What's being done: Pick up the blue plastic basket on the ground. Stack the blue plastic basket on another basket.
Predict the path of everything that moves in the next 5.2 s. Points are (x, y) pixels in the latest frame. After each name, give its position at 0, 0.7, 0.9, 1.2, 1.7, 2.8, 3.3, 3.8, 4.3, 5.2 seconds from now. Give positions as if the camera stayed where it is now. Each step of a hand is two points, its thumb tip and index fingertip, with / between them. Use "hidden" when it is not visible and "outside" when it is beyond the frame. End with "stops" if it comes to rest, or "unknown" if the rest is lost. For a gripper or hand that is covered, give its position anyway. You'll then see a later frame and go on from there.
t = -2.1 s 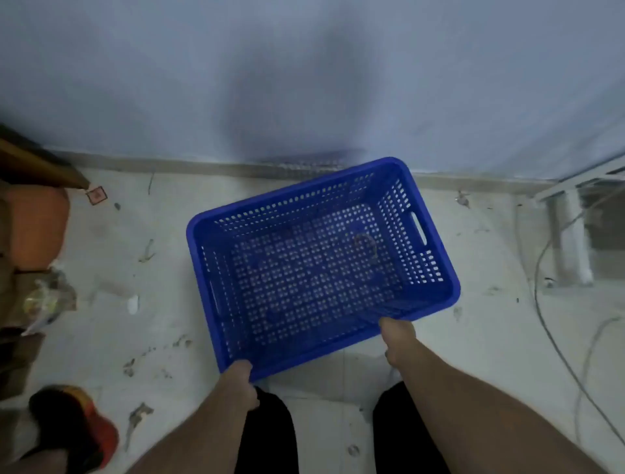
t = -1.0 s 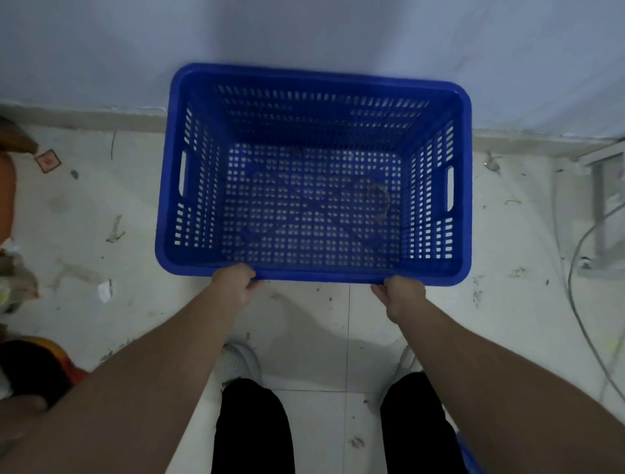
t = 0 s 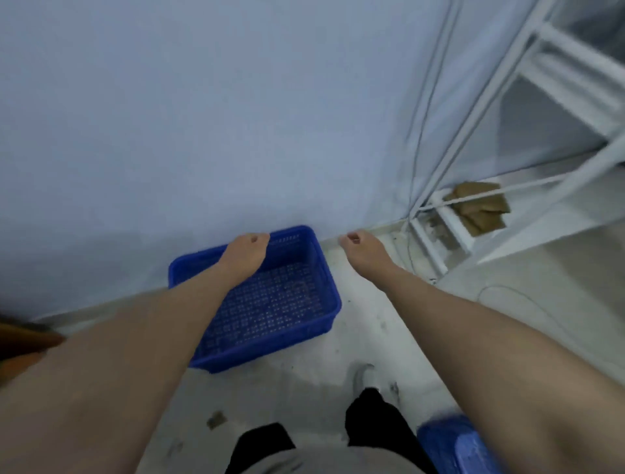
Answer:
blue plastic basket: (459, 448) (459, 448) (459, 448) (459, 448) (459, 448) outside outside (461, 435) (379, 373) (302, 298)
left hand: (264, 234)/(266, 258) outside outside outside outside outside outside outside outside outside
right hand: (339, 239)/(342, 243) outside unknown

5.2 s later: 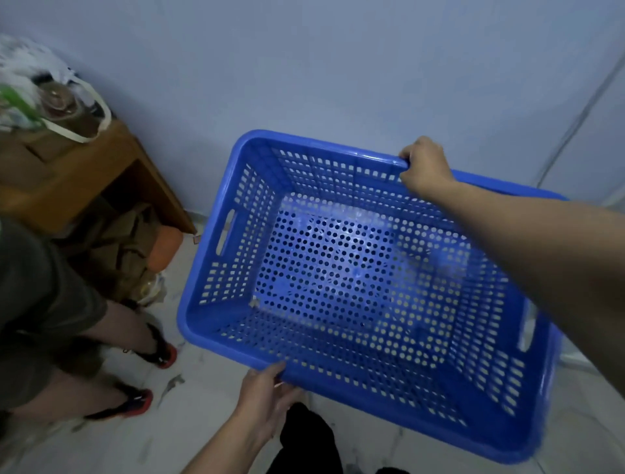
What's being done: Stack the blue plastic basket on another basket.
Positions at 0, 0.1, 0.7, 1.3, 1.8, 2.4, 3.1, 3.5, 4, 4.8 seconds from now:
blue plastic basket: (361, 283) (349, 266) (327, 220) (329, 224) (330, 216) (328, 219) (324, 216) (326, 217) (324, 220) (322, 222)
left hand: (286, 365)/(288, 357) (279, 337)/(280, 331) (295, 271)/(289, 275) (298, 253)/(292, 260) (259, 212)/(255, 201) (257, 208)/(257, 209) (255, 196)/(253, 202) (257, 194)/(252, 201) (243, 239)/(234, 238) (247, 242)/(236, 241)
right hand: (413, 170)/(404, 165) (394, 165)/(388, 160) (357, 154)/(356, 150) (342, 180)/(343, 178) (393, 245)/(408, 240) (400, 244)/(407, 239) (400, 242)/(404, 233) (404, 241)/(408, 237) (390, 271)/(415, 267) (348, 267)/(366, 278)

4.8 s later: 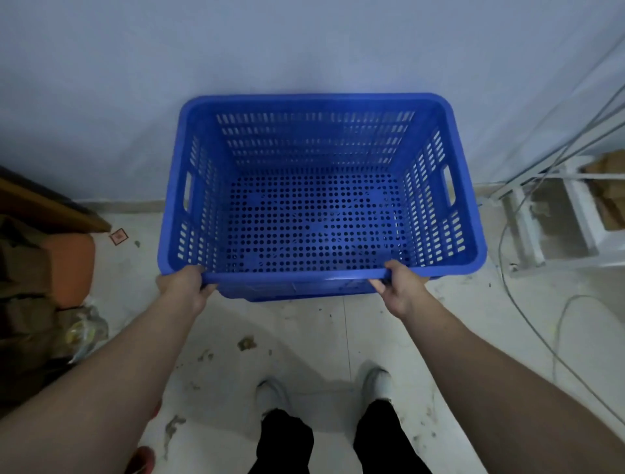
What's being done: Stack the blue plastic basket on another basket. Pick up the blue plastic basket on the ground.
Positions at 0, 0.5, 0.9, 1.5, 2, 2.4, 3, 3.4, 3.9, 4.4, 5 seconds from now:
blue plastic basket: (317, 200) (324, 198) (324, 198) (328, 207) (329, 198) (326, 196) (326, 190) (390, 299) stops
left hand: (205, 271)/(185, 271) (209, 262)/(198, 257) (212, 268)/(194, 264) (212, 277)/(200, 270) (210, 268)/(199, 271) (276, 272)/(266, 271) (277, 268)/(256, 258) (355, 236)/(339, 267) outside unknown
right hand: (382, 265)/(404, 267) (389, 258)/(408, 255) (391, 262)/(402, 263) (396, 272)/(405, 275) (401, 256)/(397, 266) (372, 263)/(372, 267) (364, 267)/(375, 258) (472, 265)/(503, 289) unknown

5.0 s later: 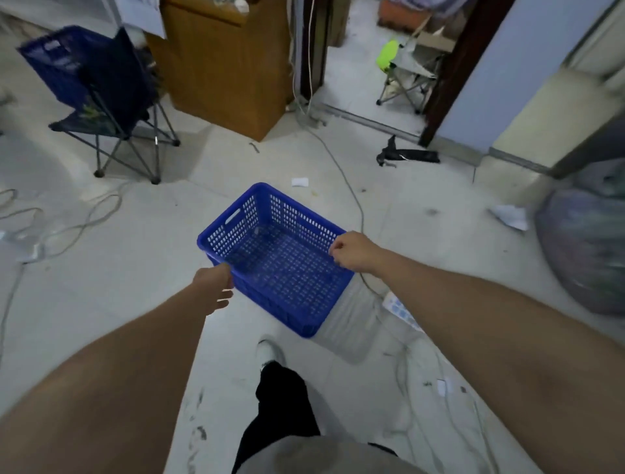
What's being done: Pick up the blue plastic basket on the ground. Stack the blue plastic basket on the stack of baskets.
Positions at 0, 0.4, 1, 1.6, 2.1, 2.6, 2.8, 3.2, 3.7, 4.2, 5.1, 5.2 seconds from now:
blue plastic basket: (281, 259) (281, 259) (273, 248) (227, 226) (54, 356) hidden hidden hidden hidden hidden hidden hidden
left hand: (234, 266)/(236, 277) (247, 233)/(249, 235) (245, 280)/(239, 280) (183, 288)/(179, 287) outside unknown
right hand: (339, 253)/(337, 262) (318, 204)/(322, 211) (304, 220)/(307, 210) (246, 161)/(244, 166) outside unknown

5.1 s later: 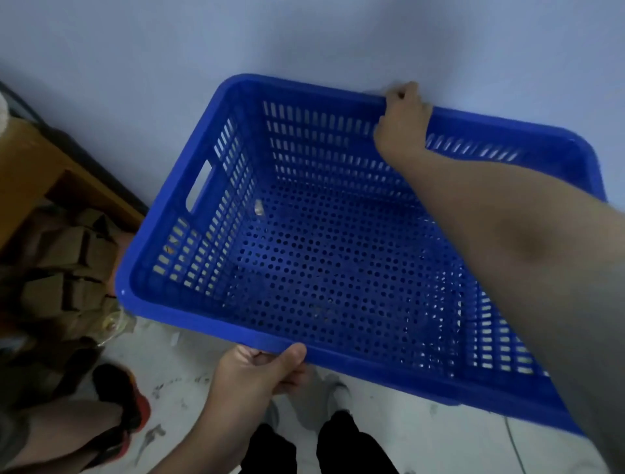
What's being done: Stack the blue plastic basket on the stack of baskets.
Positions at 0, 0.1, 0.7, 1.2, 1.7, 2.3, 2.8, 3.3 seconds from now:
blue plastic basket: (352, 254) (351, 251) (354, 247) (374, 286) (364, 298) (367, 303) (369, 300) (371, 296)
left hand: (299, 347)/(301, 347) (299, 344)/(303, 361) (252, 242)/(257, 223) (196, 285)/(165, 257) (175, 288)/(170, 267) (175, 281)/(172, 272) (266, 329)/(244, 313) (270, 326)/(247, 300)
right hand: (388, 121)/(392, 102) (388, 123)/(385, 101) (574, 281)/(582, 257) (597, 379)/(603, 344) (604, 411)/(607, 384) (618, 404)/(616, 383) (450, 382)/(463, 403) (464, 384)/(466, 382)

